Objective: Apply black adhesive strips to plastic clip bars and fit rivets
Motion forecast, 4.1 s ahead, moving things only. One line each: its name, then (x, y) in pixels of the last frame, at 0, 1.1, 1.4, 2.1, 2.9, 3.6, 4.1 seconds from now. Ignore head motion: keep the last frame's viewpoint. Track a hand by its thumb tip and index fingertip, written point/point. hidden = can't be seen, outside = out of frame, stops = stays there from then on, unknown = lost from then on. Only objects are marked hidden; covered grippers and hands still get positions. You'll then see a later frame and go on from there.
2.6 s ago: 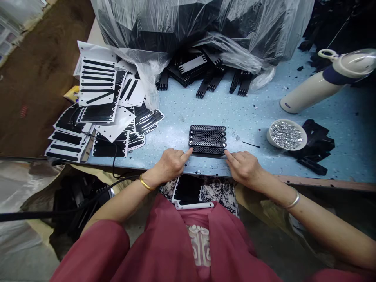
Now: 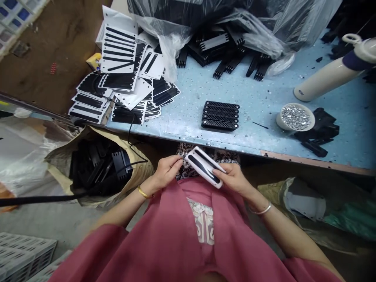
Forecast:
white backing sheet with black strips: (204, 167) (207, 177) (208, 175) (206, 168) stops
black adhesive strip: hidden (219, 156) (221, 150) (225, 136) (218, 125) (215, 125) (211, 124)
left hand: (183, 162)/(185, 163) (212, 154)/(212, 157) (214, 154)/(216, 155) (211, 141)/(207, 139) (206, 126)/(203, 124) (202, 128)/(203, 122) (202, 127)/(204, 123)
right hand: (211, 170)/(213, 176) (212, 157)/(210, 153) (217, 155)/(213, 155) (222, 138)/(221, 132) (233, 130)/(230, 126) (230, 128)/(228, 125) (221, 127)/(218, 125)

